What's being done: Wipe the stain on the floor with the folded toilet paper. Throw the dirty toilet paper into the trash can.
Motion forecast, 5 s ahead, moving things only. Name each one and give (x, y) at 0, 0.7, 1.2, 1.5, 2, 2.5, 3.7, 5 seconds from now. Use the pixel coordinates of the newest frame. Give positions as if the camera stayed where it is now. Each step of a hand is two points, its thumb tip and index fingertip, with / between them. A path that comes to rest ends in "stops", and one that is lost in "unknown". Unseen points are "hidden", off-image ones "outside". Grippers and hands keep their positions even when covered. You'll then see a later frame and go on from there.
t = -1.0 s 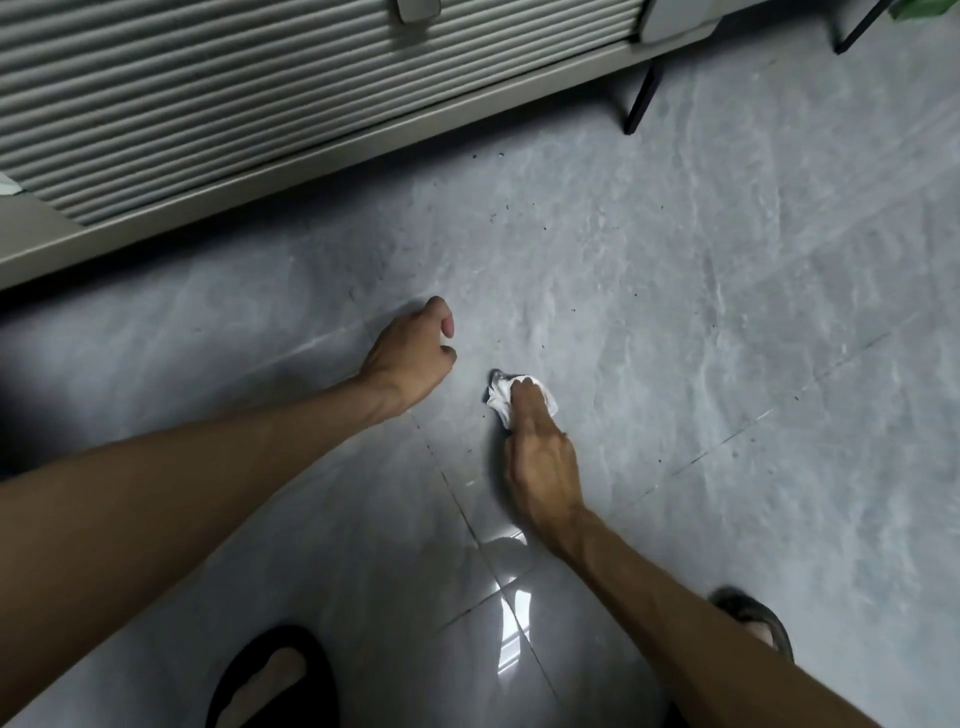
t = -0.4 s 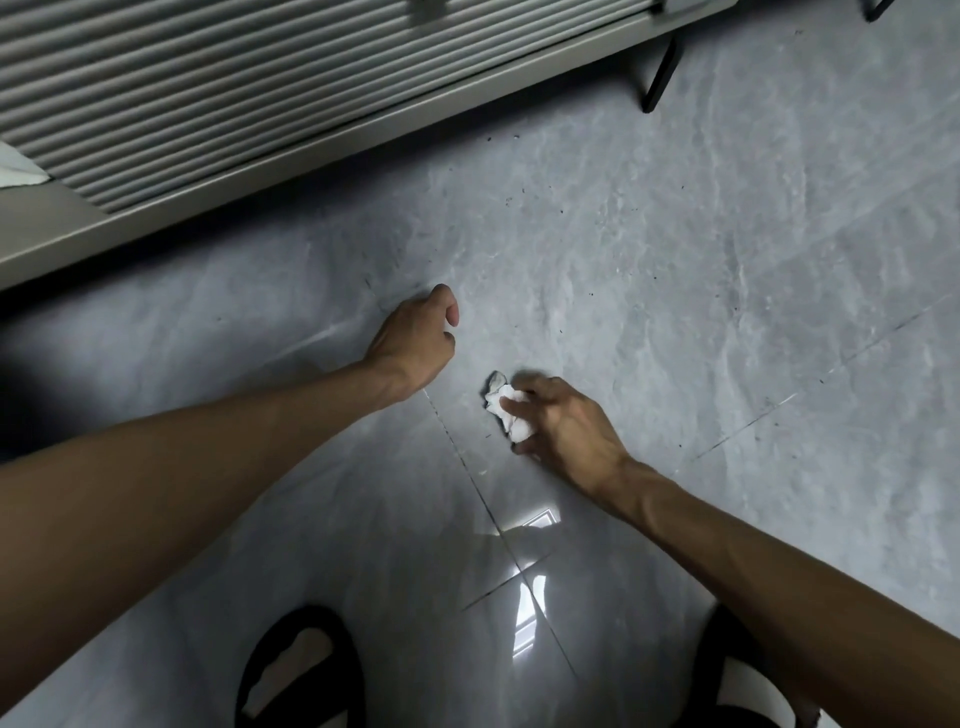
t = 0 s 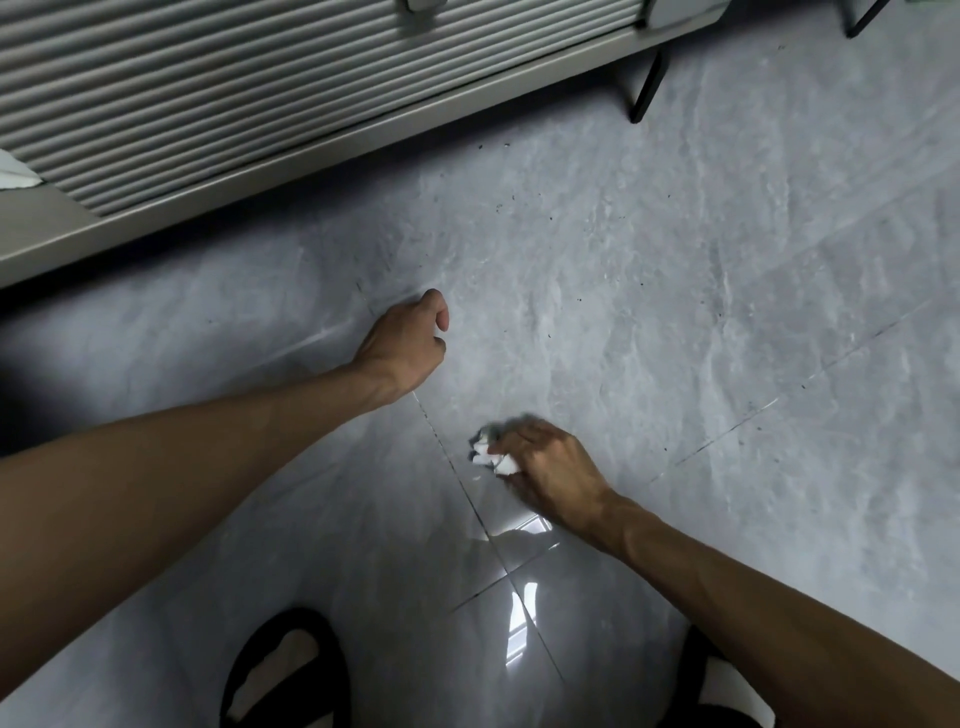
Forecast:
crumpled white toilet paper: (494, 455) (536, 469) (497, 482) (486, 475) (534, 373) (535, 446) (428, 398) outside
left hand: (427, 339)/(437, 326) (429, 344)/(435, 335) (417, 356)/(426, 346) (418, 355)/(428, 343) (421, 356)/(433, 345) (430, 362)/(437, 351) (380, 343)/(387, 335) unknown
right hand: (500, 468)/(488, 452) (525, 481)/(536, 458) (490, 501)/(494, 450) (494, 500)/(482, 460) (536, 385)/(541, 365) (514, 454)/(520, 438) (429, 388)/(431, 379) unknown

